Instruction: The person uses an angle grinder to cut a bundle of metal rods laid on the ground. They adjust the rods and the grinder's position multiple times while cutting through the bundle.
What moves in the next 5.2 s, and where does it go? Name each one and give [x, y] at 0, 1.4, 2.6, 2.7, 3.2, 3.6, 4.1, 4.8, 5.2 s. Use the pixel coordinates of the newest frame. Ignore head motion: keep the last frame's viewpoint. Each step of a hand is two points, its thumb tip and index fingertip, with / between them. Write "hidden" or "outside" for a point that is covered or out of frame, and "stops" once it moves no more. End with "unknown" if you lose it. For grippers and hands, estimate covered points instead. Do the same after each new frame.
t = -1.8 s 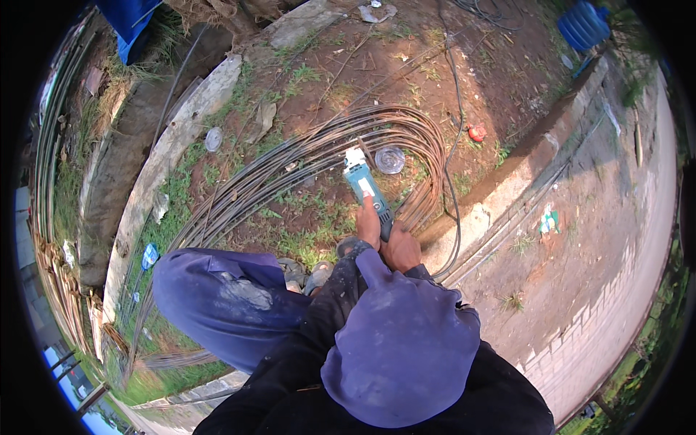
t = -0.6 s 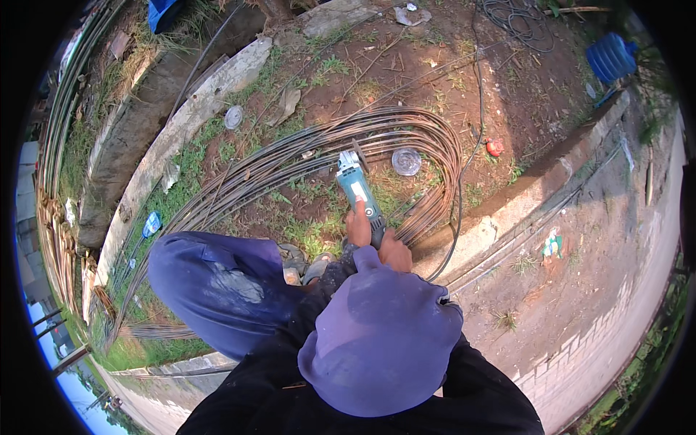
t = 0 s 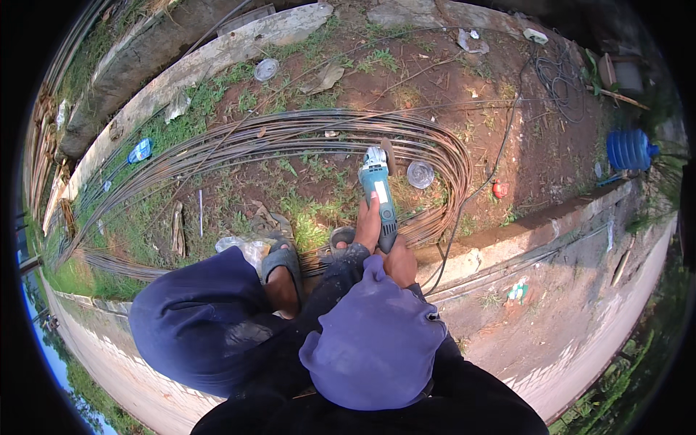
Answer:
teal angle grinder: [377, 188] [372, 183] [375, 178] [374, 178] [372, 174] [370, 178] [376, 180] [374, 186] [386, 186]
left hand: [372, 192]/[374, 197] [365, 181]/[369, 190] [370, 177]/[369, 191] [369, 178]/[369, 192] [371, 175]/[369, 190] [370, 179]/[368, 194] [350, 173]/[351, 185] [382, 191]/[377, 200] [391, 195]/[380, 203]
right hand: [377, 249]/[398, 243] [362, 235]/[384, 238] [366, 231]/[388, 232] [366, 232]/[387, 233] [367, 229]/[388, 228] [366, 233]/[388, 232] [369, 232]/[389, 230] [375, 237]/[393, 236] [378, 241]/[396, 240]

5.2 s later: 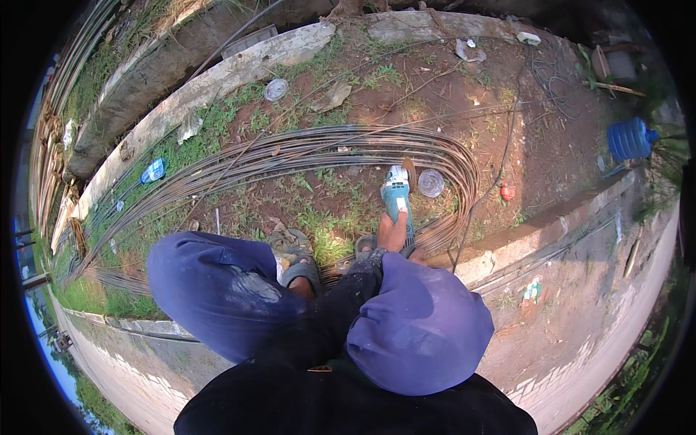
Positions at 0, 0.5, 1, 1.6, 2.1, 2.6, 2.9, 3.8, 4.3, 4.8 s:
teal angle grinder: [398, 197] [389, 193] [367, 185] [378, 178] stops
left hand: [403, 205]/[393, 214] [389, 197]/[390, 204] [368, 185]/[374, 196] [379, 177]/[381, 187] [381, 178]/[381, 186] [382, 180]/[382, 187] [378, 178]/[379, 185] [380, 178]/[380, 185] stops
right hand: [394, 250]/[410, 248] [387, 250]/[404, 248] [367, 245]/[386, 237] [372, 227]/[393, 227] [368, 224]/[389, 228] stops

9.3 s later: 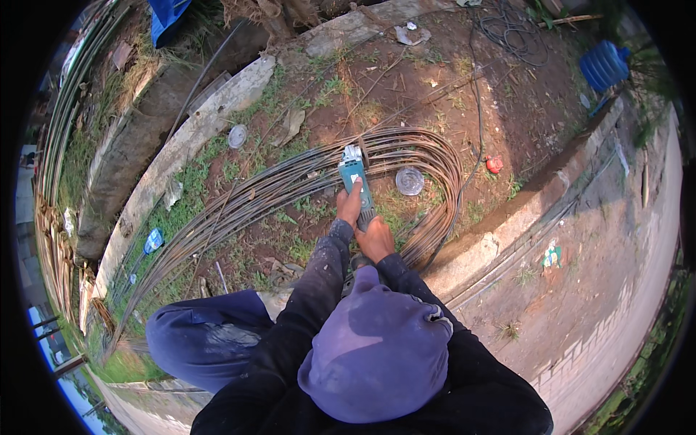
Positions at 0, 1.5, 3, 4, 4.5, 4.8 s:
teal angle grinder: [355, 178] [350, 164] [351, 163] [353, 170] stops
left hand: [358, 180]/[364, 186] [354, 164]/[360, 173] [355, 163]/[360, 172] [357, 171]/[362, 180] [358, 176]/[363, 184] [358, 177]/[364, 185]
right hand: [354, 227]/[375, 224] [352, 214]/[369, 212] [352, 212]/[371, 209] [354, 220]/[372, 217] [354, 224]/[375, 222] [354, 224]/[375, 223]

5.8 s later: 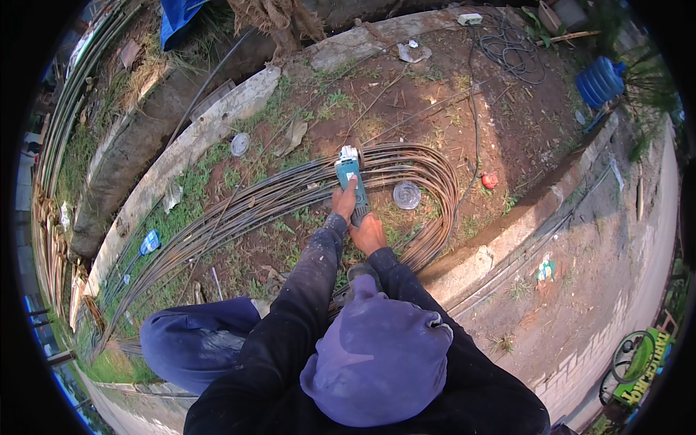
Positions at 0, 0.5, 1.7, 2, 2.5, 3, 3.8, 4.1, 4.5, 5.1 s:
right hand: [350, 225]/[371, 222] [348, 221]/[369, 218] [350, 212]/[366, 211] [351, 211]/[365, 210] [349, 213]/[367, 211] [351, 213]/[367, 212] [350, 224]/[371, 221] stops

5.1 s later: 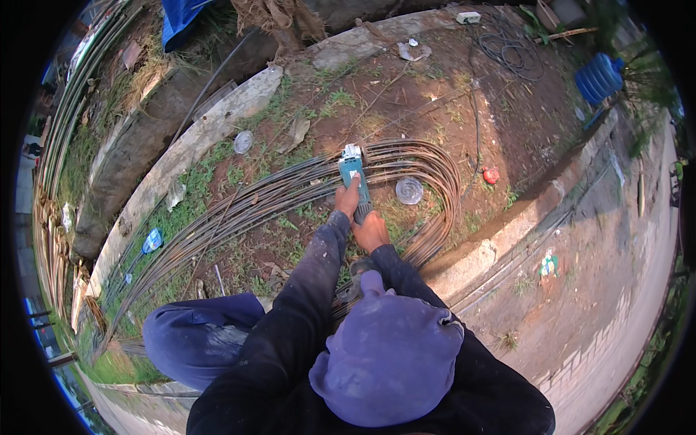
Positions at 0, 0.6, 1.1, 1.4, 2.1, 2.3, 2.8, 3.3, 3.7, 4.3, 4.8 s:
left hand: [358, 176]/[363, 186] [358, 176]/[363, 185] [358, 173]/[362, 183] [357, 170]/[362, 181] [359, 177]/[364, 186] [359, 178]/[364, 188] [360, 179]/[365, 188] [362, 184]/[367, 194] [360, 182]/[366, 193] [362, 188]/[366, 196] [363, 189]/[367, 197]

